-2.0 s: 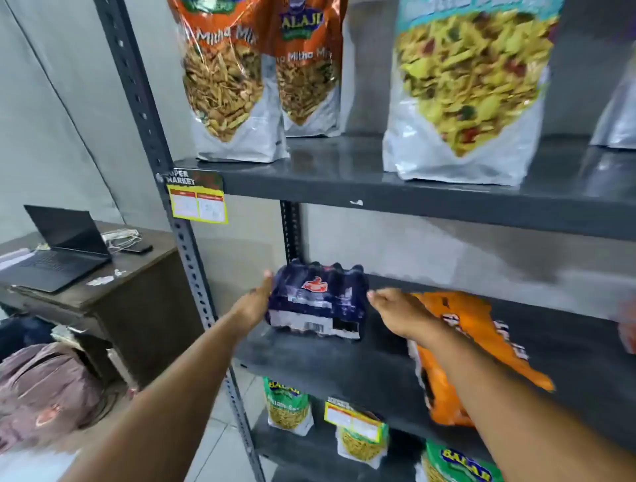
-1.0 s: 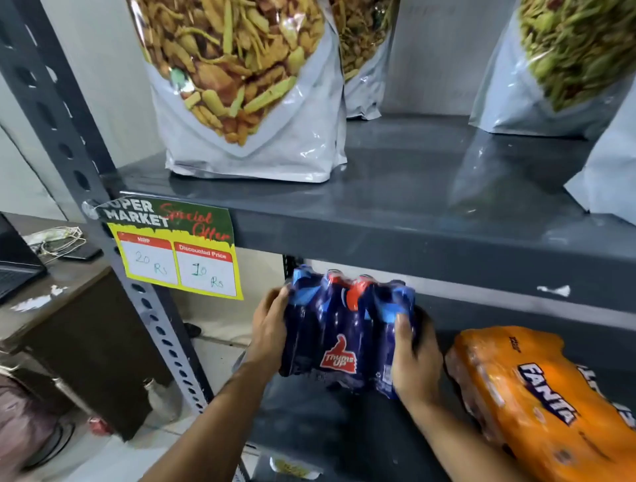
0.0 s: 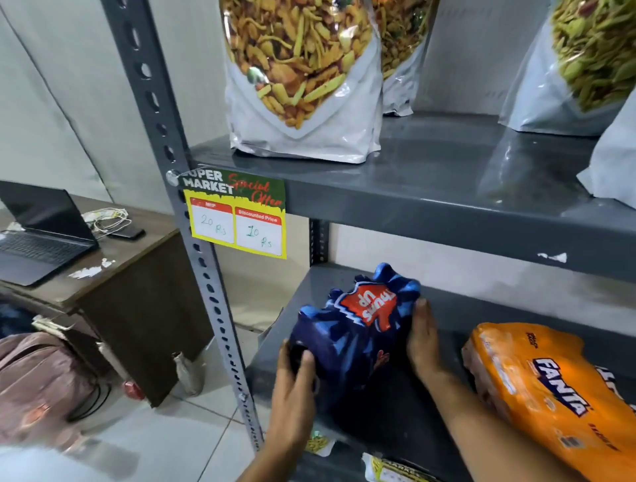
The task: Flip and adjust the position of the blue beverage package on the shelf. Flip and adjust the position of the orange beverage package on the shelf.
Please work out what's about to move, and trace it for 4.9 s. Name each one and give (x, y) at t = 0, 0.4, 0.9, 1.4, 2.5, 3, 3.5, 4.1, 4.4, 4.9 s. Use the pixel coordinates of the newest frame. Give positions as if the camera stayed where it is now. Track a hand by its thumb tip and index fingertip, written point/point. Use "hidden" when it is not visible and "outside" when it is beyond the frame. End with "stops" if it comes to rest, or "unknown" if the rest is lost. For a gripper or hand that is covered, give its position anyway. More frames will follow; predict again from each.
blue Thums Up bottle pack: (355, 333) (357, 336) (355, 332) (357, 335) (349, 350) (342, 348) stops
orange Fanta bottle pack: (556, 398) (556, 398) (556, 398) (556, 398) (556, 398) (556, 398) (568, 416) (598, 404) (581, 406) (585, 404)
left hand: (307, 353)/(302, 332) (282, 331)/(309, 336) (360, 261)/(380, 279) (300, 296)/(313, 290) (276, 322)/(298, 334) (310, 382)/(284, 354) (587, 405)/(522, 388) (552, 412)/(540, 390) (540, 403)/(551, 389) outside/(556, 442)
right hand: (416, 302)/(399, 299) (412, 293)/(399, 288) (340, 392)/(377, 346) (416, 357)/(417, 331) (419, 348)/(391, 343) (462, 344)/(459, 322) outside outside outside/(630, 410) (582, 307)/(563, 300)

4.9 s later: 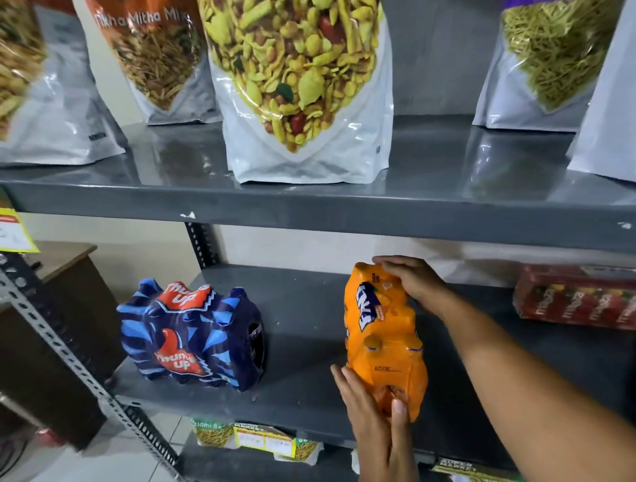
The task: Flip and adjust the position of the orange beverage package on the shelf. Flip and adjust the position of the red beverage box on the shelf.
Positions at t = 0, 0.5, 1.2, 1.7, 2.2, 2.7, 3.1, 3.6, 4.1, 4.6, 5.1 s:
orange Fanta bottle pack: (384, 338) (392, 342) (394, 344) (405, 362) (403, 363) (394, 362) stops
red Maaza carton pack: outside outside outside outside outside outside outside outside outside outside (635, 377)
left hand: (392, 395)/(334, 367) (326, 304)/(358, 309) (324, 315)/(354, 322) (331, 333)/(361, 341) (324, 316)/(337, 310) outside/(616, 386) outside outside outside (606, 355)/(612, 368) (612, 359)/(623, 380)
right hand: (381, 262)/(369, 259) (449, 301)/(448, 294) (463, 309)/(435, 311) (483, 329)/(452, 328) (505, 334)/(492, 319) outside outside outside outside outside outside

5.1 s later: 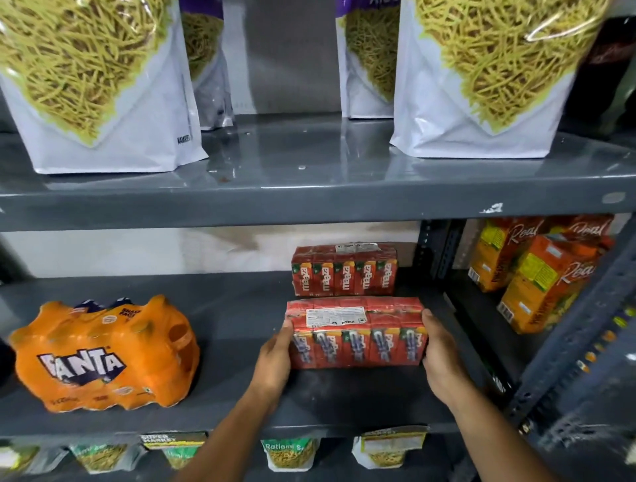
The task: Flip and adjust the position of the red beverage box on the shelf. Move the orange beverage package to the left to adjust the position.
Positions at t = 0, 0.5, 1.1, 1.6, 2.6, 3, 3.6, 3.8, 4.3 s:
blue Thums Up bottle pack: (5, 360) (5, 360) (5, 360) (5, 360) (5, 360) (5, 360) (5, 360) (5, 360) (42, 347)
red Maaza carton pack: (356, 333) (359, 354) (379, 359) stops
left hand: (291, 321)/(310, 337) (287, 338)/(304, 345) (317, 343)/(331, 350) (230, 363)/(219, 331) (191, 357)/(186, 325) (16, 319)/(78, 320) outside outside outside
right hand: (423, 311)/(404, 313) (438, 330)/(426, 320) (460, 340)/(441, 328) (414, 344)/(427, 308) (344, 324)/(351, 299) (167, 319)/(171, 316) (91, 325)/(111, 296) outside outside

